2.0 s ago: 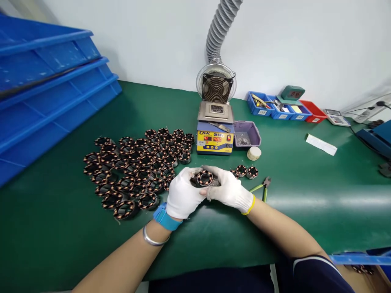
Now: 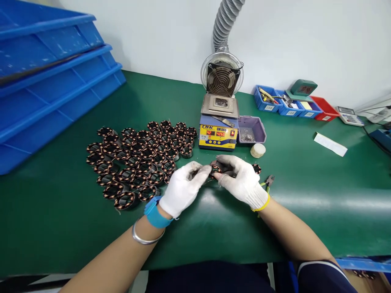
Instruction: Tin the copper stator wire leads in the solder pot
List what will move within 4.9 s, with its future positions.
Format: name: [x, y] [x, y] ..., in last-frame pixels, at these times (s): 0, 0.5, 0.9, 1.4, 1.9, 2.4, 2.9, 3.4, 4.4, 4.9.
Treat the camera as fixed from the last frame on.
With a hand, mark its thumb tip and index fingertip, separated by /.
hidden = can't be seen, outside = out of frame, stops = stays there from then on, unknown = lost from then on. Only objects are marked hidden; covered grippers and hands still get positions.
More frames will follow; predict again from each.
copper-wound stator: [217, 168] [216, 169] [227, 113] [213, 74] [221, 75] [204, 156] [218, 134] [230, 89] [228, 95] [231, 75]
copper-wound stator: [186, 151] [186, 151] [186, 151] [186, 151] [186, 151] [186, 151] [186, 151] [187, 149] [197, 157] [198, 158]
left hand: [203, 167]/[202, 174] [202, 171]/[199, 176] [219, 181]/[217, 187] [222, 188]/[221, 191] [221, 186]/[221, 183] [204, 166]/[200, 154] [207, 168]/[201, 153] [200, 165]/[192, 151] [209, 171]/[203, 158] [207, 171]/[202, 157]
right hand: [216, 174]/[217, 157] [218, 174]/[218, 157] [226, 118]/[227, 104] [223, 90]/[222, 80] [226, 87]/[225, 78] [201, 159]/[205, 141] [216, 133]/[216, 126] [227, 91]/[229, 89] [226, 96]/[229, 93] [219, 81]/[217, 73]

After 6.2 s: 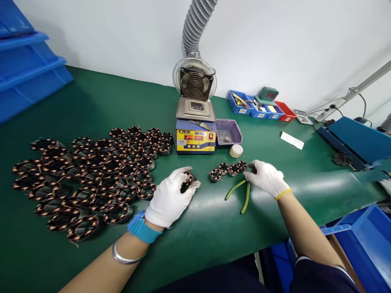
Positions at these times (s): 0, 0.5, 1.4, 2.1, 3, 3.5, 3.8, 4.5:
copper-wound stator: [188, 181] [188, 185] [189, 179] [191, 181] [198, 170] [199, 167] [199, 166] [197, 171]
green-handled wire cutters: [243, 187] [256, 157] [254, 148] stops
left hand: [197, 181]/[191, 183] [200, 184]/[194, 180] [191, 185]/[184, 161] [192, 188]/[188, 164] [183, 172]/[185, 178] [193, 178]/[194, 171] [194, 184]/[196, 183] [169, 172]/[169, 176]
right hand: [245, 174]/[248, 168] [261, 158]/[261, 154] [191, 179]/[191, 168] [189, 187]/[191, 166] [197, 174]/[201, 160] [202, 164]/[199, 157] [203, 164]/[200, 155] [197, 177]/[203, 155]

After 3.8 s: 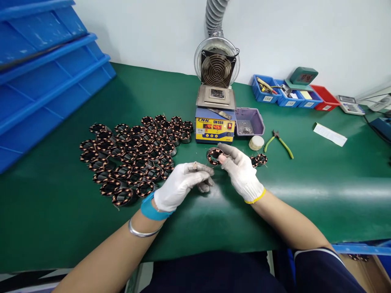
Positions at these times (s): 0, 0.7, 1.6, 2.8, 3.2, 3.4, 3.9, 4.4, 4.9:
copper-wound stator: [215, 156] [212, 160] [218, 70] [205, 113] [200, 153] [205, 155] [227, 80] [225, 87] [227, 85]
left hand: [209, 173]/[211, 172] [185, 159]/[186, 163] [215, 172]/[210, 180] [205, 163]/[197, 145] [199, 165]/[189, 143] [203, 166]/[194, 144] [204, 167]/[195, 151] [207, 166]/[201, 158] [202, 163]/[193, 159]
right hand: [219, 154]/[217, 145] [213, 167]/[220, 145] [219, 77]/[220, 63] [198, 109]/[206, 98] [191, 142]/[193, 157] [195, 147]/[197, 151] [222, 81]/[227, 78] stops

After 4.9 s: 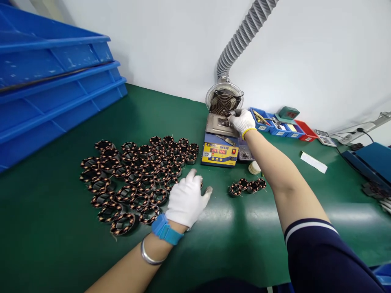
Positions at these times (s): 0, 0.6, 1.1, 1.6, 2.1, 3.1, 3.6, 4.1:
copper-wound stator: [232, 116] [269, 153] [268, 189] stops
copper-wound stator: hidden [202, 187] [202, 188] [206, 191] [215, 185] [206, 170] [221, 125] [196, 164]
left hand: [208, 186]/[199, 182] [209, 187]/[202, 181] [211, 186]/[202, 168] [217, 196]/[208, 172] [217, 193]/[214, 193] [203, 178]/[199, 187] [214, 185]/[212, 191] [195, 173]/[198, 176]
right hand: [230, 116]/[232, 113] [265, 146]/[262, 144] [267, 183]/[267, 174] [209, 194]/[209, 178] [219, 192]/[218, 172] [211, 176]/[211, 158] [224, 132]/[224, 115] [203, 170]/[199, 151]

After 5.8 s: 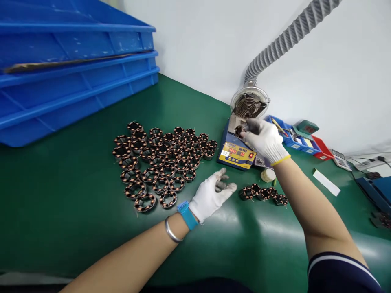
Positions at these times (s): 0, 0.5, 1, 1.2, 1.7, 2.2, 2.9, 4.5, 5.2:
copper-wound stator: hidden [220, 172] [251, 125] [255, 118] [251, 119] [255, 117] [277, 159] [289, 204] [289, 204]
copper-wound stator: [189, 174] [189, 174] hidden hidden hidden [221, 185] [218, 185] [222, 187] [235, 184]
left hand: [235, 186]/[227, 171] [218, 178]/[215, 161] [227, 185]/[221, 162] [222, 182]/[213, 160] [231, 194]/[230, 183] [224, 190]/[219, 183] [223, 188]/[218, 173] [229, 193]/[226, 184] [223, 169]/[223, 181]

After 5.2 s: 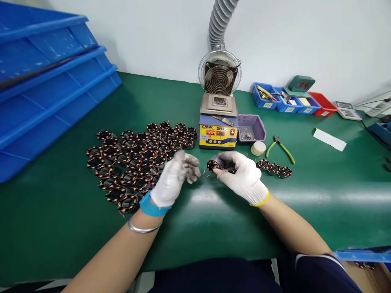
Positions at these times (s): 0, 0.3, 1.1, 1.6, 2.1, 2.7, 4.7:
copper-wound stator: [215, 165] [213, 166] [217, 162] [222, 147] [220, 82] [218, 83] [215, 116]
left hand: [187, 153]/[196, 165] [193, 159]/[192, 168] [198, 166]/[198, 175] [201, 166]/[199, 173] [216, 175]/[215, 179] [214, 170]/[213, 166] [207, 166]/[200, 150]
right hand: [216, 171]/[217, 159] [215, 172]/[216, 160] [218, 167]/[221, 155] [222, 152]/[225, 139] [220, 93]/[221, 84] [214, 92]/[219, 83] [211, 123]/[214, 109]

